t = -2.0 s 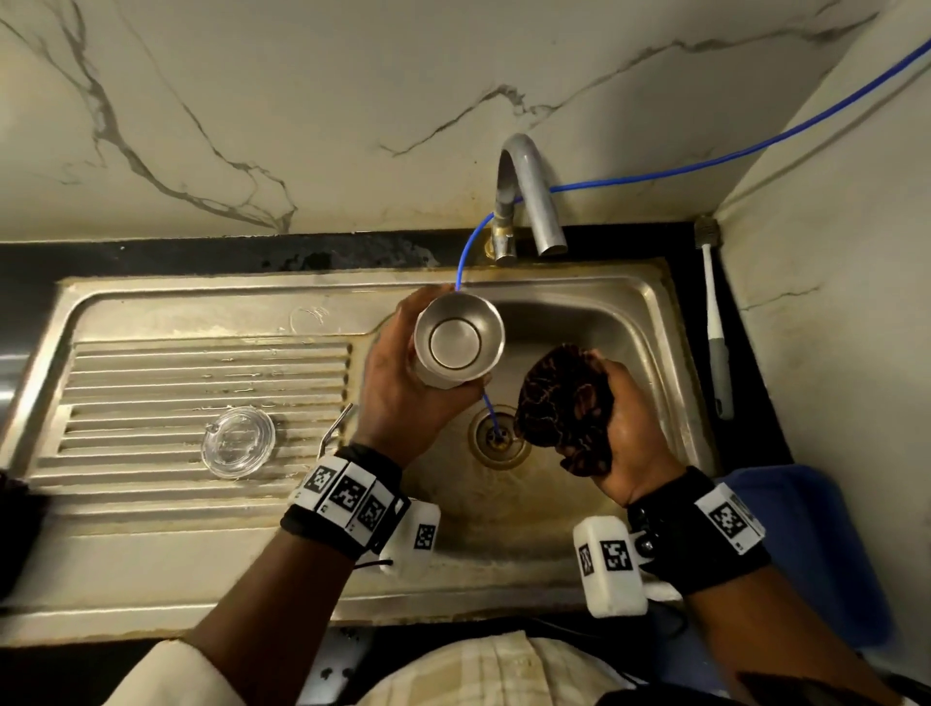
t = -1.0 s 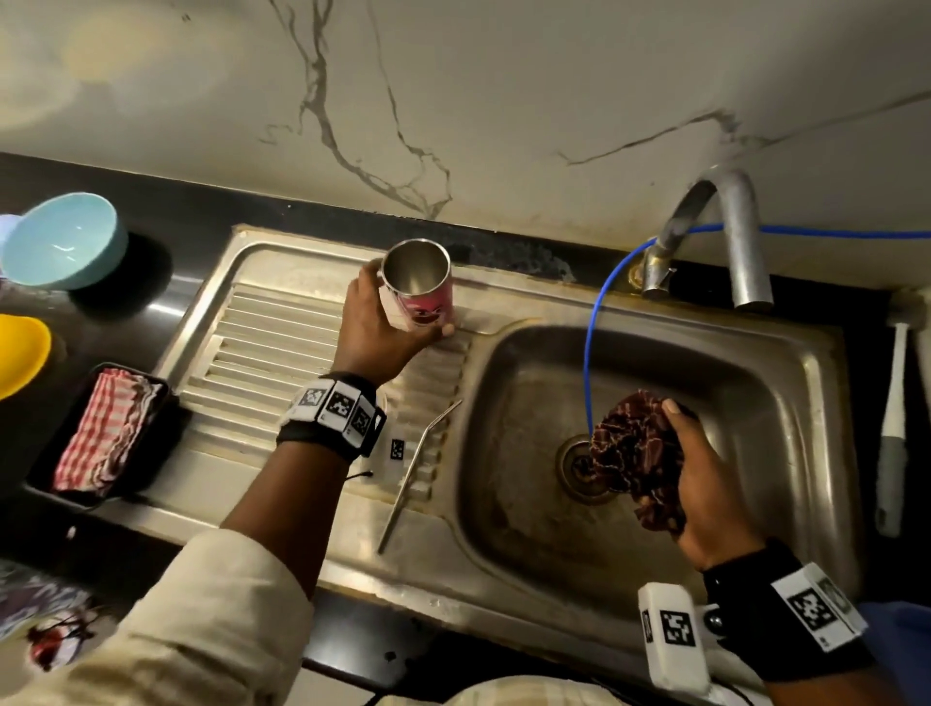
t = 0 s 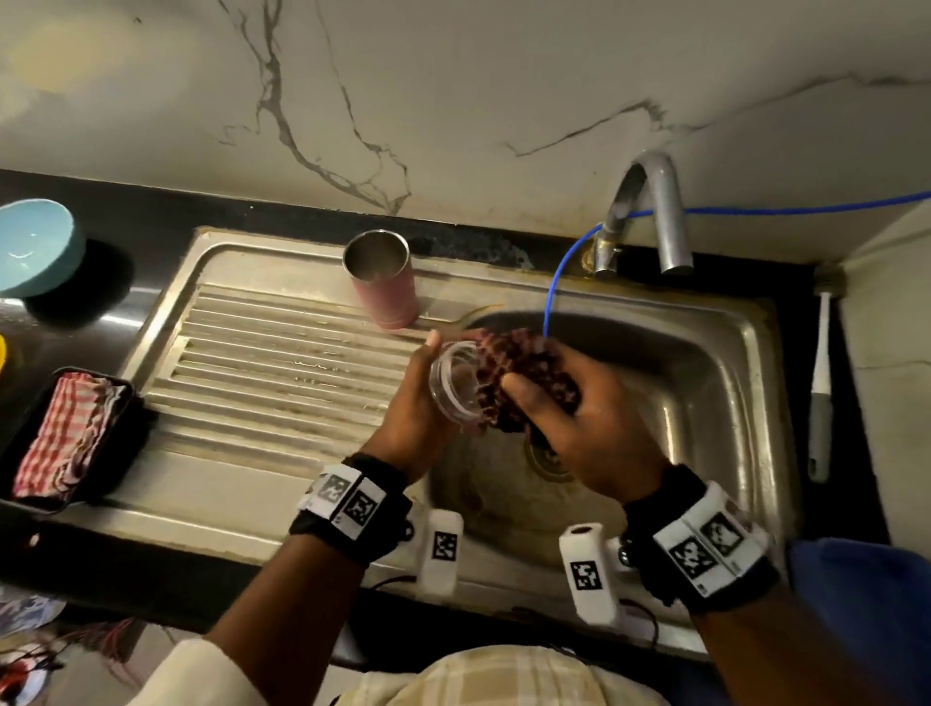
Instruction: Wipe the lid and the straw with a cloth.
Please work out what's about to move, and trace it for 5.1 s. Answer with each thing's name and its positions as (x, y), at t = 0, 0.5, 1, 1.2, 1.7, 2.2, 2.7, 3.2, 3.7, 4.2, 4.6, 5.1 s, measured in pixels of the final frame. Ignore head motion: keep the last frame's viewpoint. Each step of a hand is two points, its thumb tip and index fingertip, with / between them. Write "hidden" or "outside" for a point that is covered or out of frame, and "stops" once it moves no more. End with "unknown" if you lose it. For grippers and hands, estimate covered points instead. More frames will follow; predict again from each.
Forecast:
dark maroon checked cloth: (524, 377) (528, 393) (551, 436) (549, 411) (574, 392) (601, 402) (616, 436) (620, 402) (620, 406) (647, 381) stops
clear round plastic lid: (463, 383) (507, 394) (537, 396) (529, 367) (558, 366) (592, 395) (617, 405) (613, 396) (609, 386) (633, 384) (640, 376) (631, 364)
left hand: (441, 335)/(501, 351) (505, 334)/(534, 393) (528, 341)/(561, 353) (510, 313)/(545, 327) (536, 319)/(567, 345) (580, 339)/(587, 373) (594, 347)/(609, 386) (595, 349)/(613, 354) (574, 327)/(607, 356) (601, 325)/(630, 362) (595, 315)/(607, 337) (603, 331)/(615, 341)
right hand: (508, 375)/(506, 354) (547, 414)/(518, 379) (527, 392)/(534, 419) (535, 364)/(523, 383) (562, 369)/(566, 395) (605, 417)/(588, 397) (613, 429)/(608, 432) (626, 361)/(579, 353) (630, 407)/(613, 397) (636, 367)/(632, 356) (636, 359)/(625, 327) (631, 334)/(624, 331)

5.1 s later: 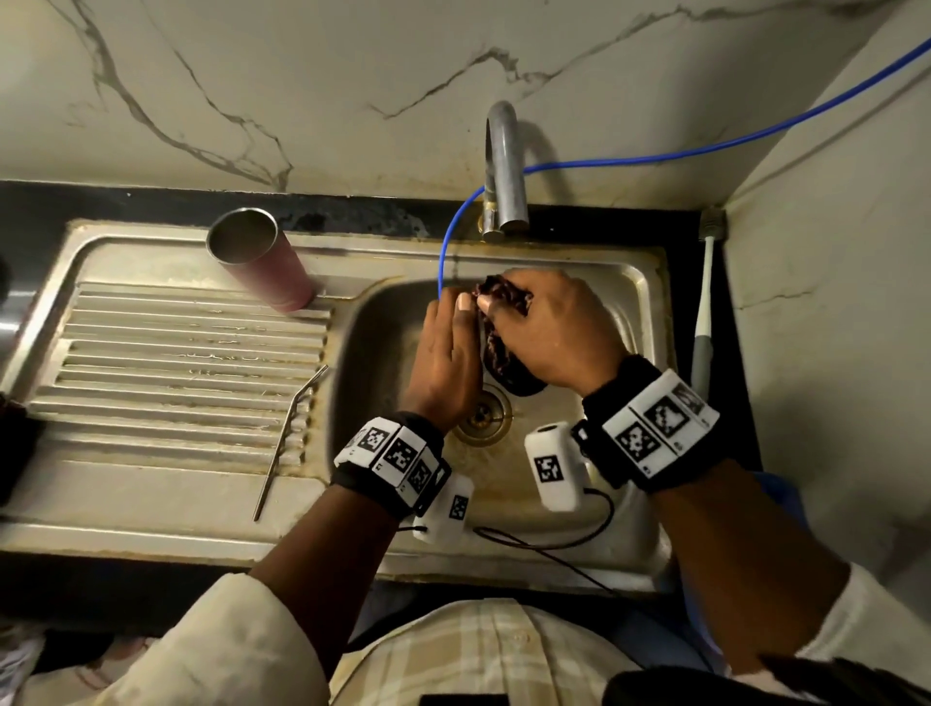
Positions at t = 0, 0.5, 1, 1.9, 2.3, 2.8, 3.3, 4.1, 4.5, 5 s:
dark maroon checked cloth: (508, 336) (493, 343) (521, 350) (544, 350) (562, 330) (536, 357) (550, 363) (521, 311) (526, 320) (529, 316)
clear round plastic lid: (466, 324) (458, 314) (465, 315) (482, 315) (503, 335) (473, 328) (508, 339) (480, 329) (496, 328) (494, 333)
left hand: (462, 294)/(485, 302) (436, 267)/(504, 303) (421, 282)/(472, 301) (442, 286)/(505, 295) (485, 286)/(528, 295) (445, 286)/(493, 304) (493, 297)/(515, 306) (450, 240)/(507, 292) (462, 266)/(504, 307) (464, 258)/(491, 321)
right hand: (486, 294)/(485, 291) (492, 378)/(474, 326) (505, 365)/(505, 326) (532, 323)/(533, 310) (550, 306)/(544, 292) (538, 324)/(521, 324) (553, 305)/(549, 308) (493, 327)/(496, 283) (526, 290)/(512, 278) (502, 306)/(527, 244)

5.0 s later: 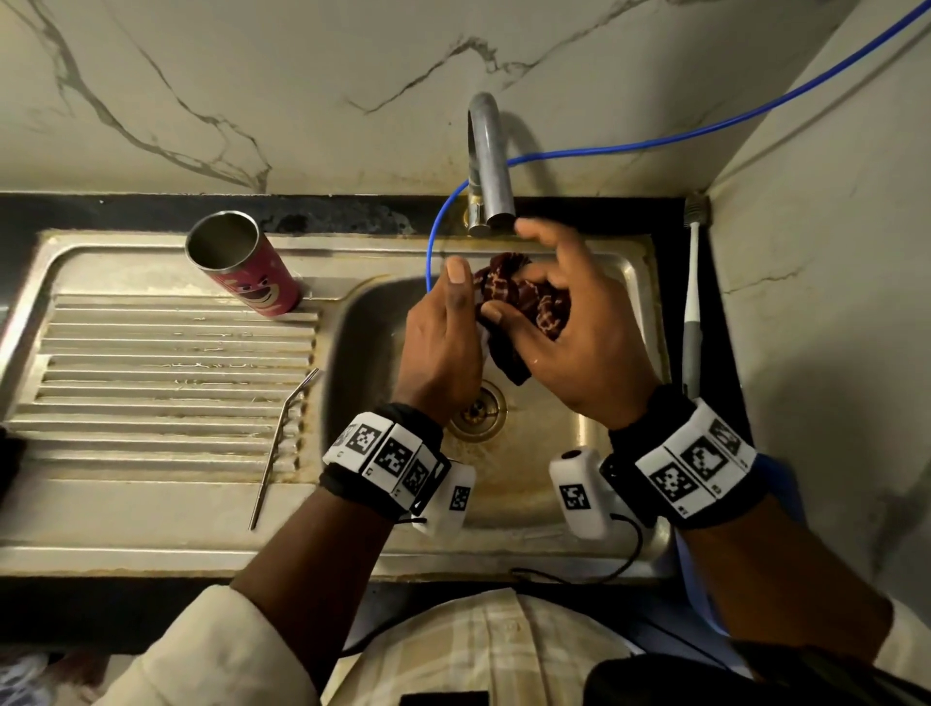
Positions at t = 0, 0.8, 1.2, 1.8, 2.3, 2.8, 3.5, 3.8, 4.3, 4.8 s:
dark maroon checked cloth: (519, 310) (511, 331) (511, 337) (511, 368) (510, 340) (487, 361) (497, 375) (529, 352) (541, 311) (496, 329)
clear round plastic lid: (485, 329) (483, 336) (479, 325) (460, 328) (469, 313) (469, 310) (475, 333) (451, 327) (489, 323) (463, 307)
left hand: (451, 254)/(481, 316) (462, 263)/(491, 317) (464, 289)/(463, 317) (451, 270)/(458, 294) (455, 257)/(492, 282) (457, 234)/(470, 284) (473, 288)/(486, 299) (432, 283)/(452, 293) (484, 262)/(501, 287) (438, 268)/(488, 304)
right hand: (491, 301)/(514, 238) (490, 298)/(484, 287) (514, 282)/(501, 302) (515, 325)/(494, 336) (480, 303)/(490, 300) (476, 364)/(449, 334) (484, 374)/(472, 351) (535, 322)/(529, 291) (524, 296)/(530, 257) (479, 350)/(464, 325)

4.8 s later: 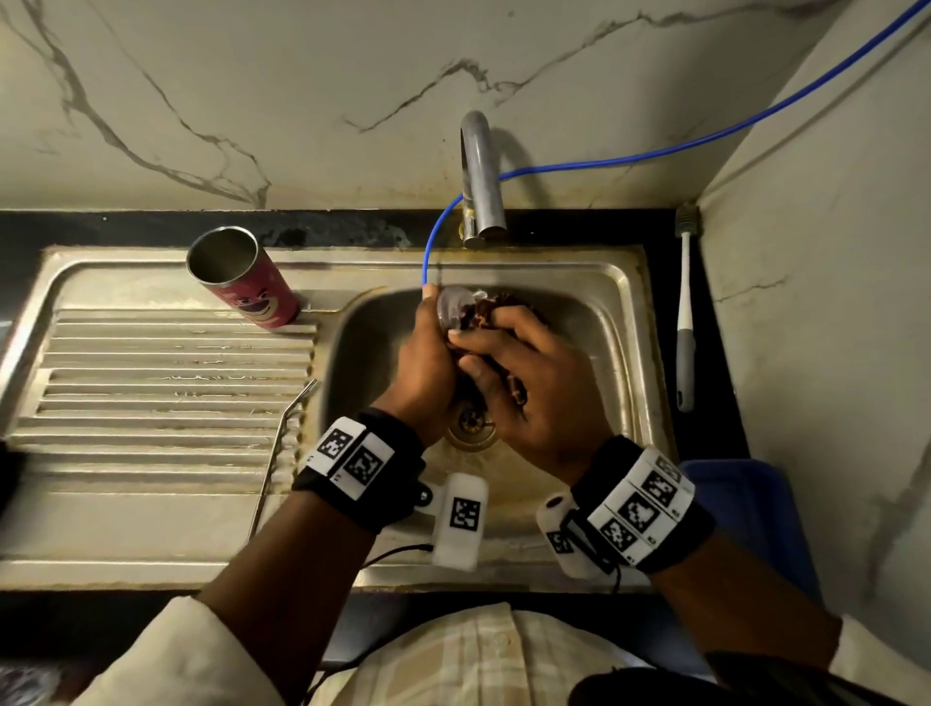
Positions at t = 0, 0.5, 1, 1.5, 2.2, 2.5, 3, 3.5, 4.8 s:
dark maroon checked cloth: (490, 338) (492, 316) (532, 317) (511, 332) (513, 361) (524, 334) (520, 357) (495, 402) (517, 369)
clear round plastic lid: (458, 317) (472, 329) (487, 342) (481, 344) (462, 319) (473, 351) (466, 377) (446, 327) (482, 345)
left hand: (434, 279)/(483, 313) (436, 297)/(494, 327) (452, 293)/(520, 335) (459, 289)/(491, 301) (442, 287)/(478, 312) (442, 308)/(499, 339) (457, 346)/(473, 349) (408, 288)/(456, 315) (474, 296)/(504, 330)
right hand: (474, 358)/(458, 335) (466, 302)/(481, 265) (523, 285)/(522, 275) (494, 298)/(488, 294) (495, 333)/(497, 318) (511, 298)/(504, 295) (494, 327)/(486, 328) (485, 359)/(479, 354) (524, 325)/(524, 325)

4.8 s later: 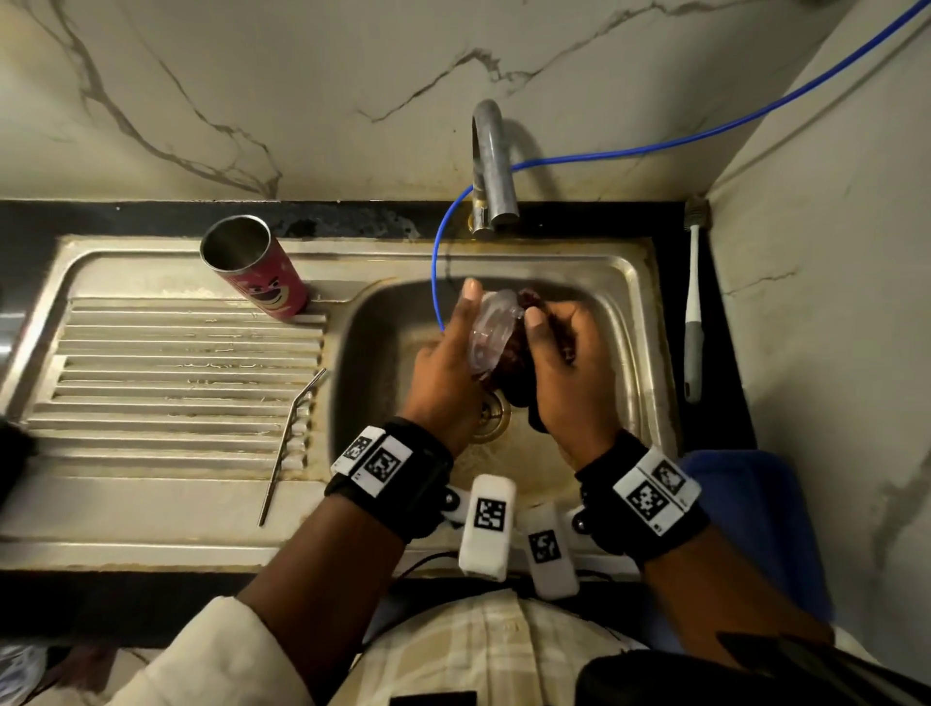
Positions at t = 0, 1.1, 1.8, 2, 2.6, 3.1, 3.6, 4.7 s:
dark maroon checked cloth: (527, 357) (489, 355) (469, 385) (434, 388) (423, 411) (429, 441) (375, 423) (452, 371)
clear round plastic lid: (492, 332) (475, 370) (307, 330) (254, 331) (232, 363) (224, 369) stops
bent metal straw: (284, 443) (284, 443) (284, 443) (284, 443) (284, 443) (290, 439) (393, 366) (437, 362)
left hand: (485, 282)/(513, 319) (457, 296)/(506, 325) (328, 318)/(320, 295) (287, 343)/(244, 316) (274, 369)/(232, 341) (277, 453)/(269, 455) (352, 416)/(378, 390) (407, 402)/(422, 409)
right hand: (533, 312)/(533, 313) (484, 341)/(479, 327) (475, 328)/(433, 346) (438, 337)/(414, 351) (426, 361)/(421, 375) (444, 393)/(427, 403) (351, 399)/(375, 377) (475, 312)/(463, 320)

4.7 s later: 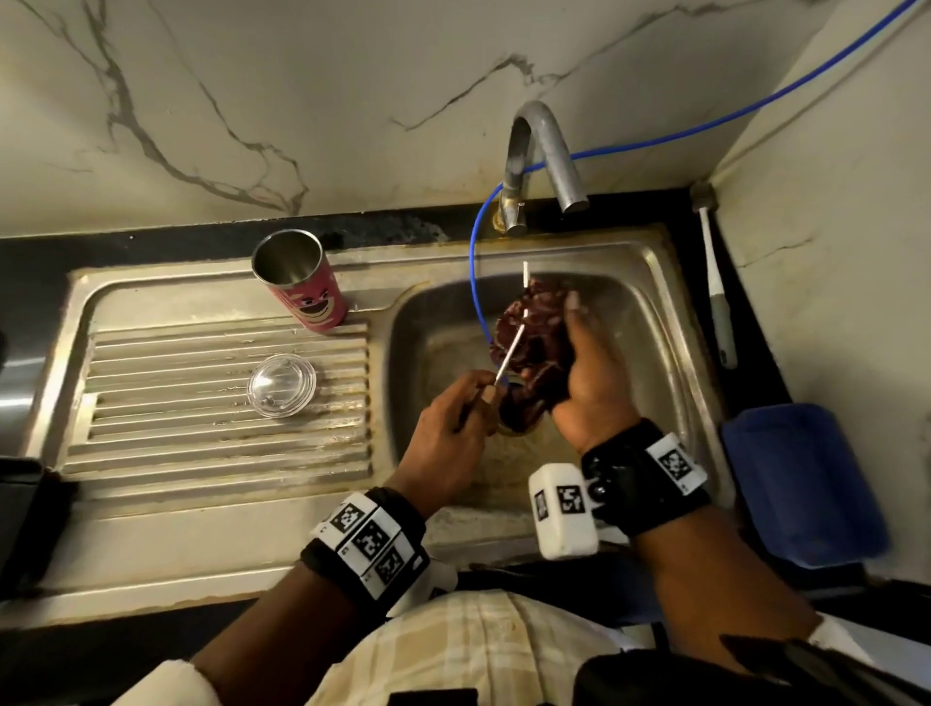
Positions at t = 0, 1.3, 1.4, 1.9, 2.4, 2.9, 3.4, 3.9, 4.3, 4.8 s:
dark maroon checked cloth: (532, 355) (483, 388) (490, 392) (507, 447) (497, 412) (529, 423) (536, 418) (524, 423) stops
bent metal straw: (512, 349) (500, 399) (506, 403) (524, 457) (522, 434) (479, 368) (481, 383) (365, 363) (327, 407) (334, 415)
left hand: (491, 390)/(505, 396) (472, 317)/(462, 341) (469, 321)/(449, 351) (407, 226)/(391, 258) (496, 350)/(455, 384) (429, 304)/(408, 347) (449, 352)/(420, 377) (339, 404)/(351, 414) (316, 433)/(328, 446) (346, 423)/(327, 422)
right hand: (558, 294)/(533, 307) (477, 347)/(469, 359) (481, 356)/(471, 364) (497, 421)/(480, 425) (485, 376)/(471, 383) (513, 402)/(502, 408) (519, 400)/(518, 416) (511, 395)/(500, 397) (512, 387)/(497, 392) (515, 384)/(501, 390)

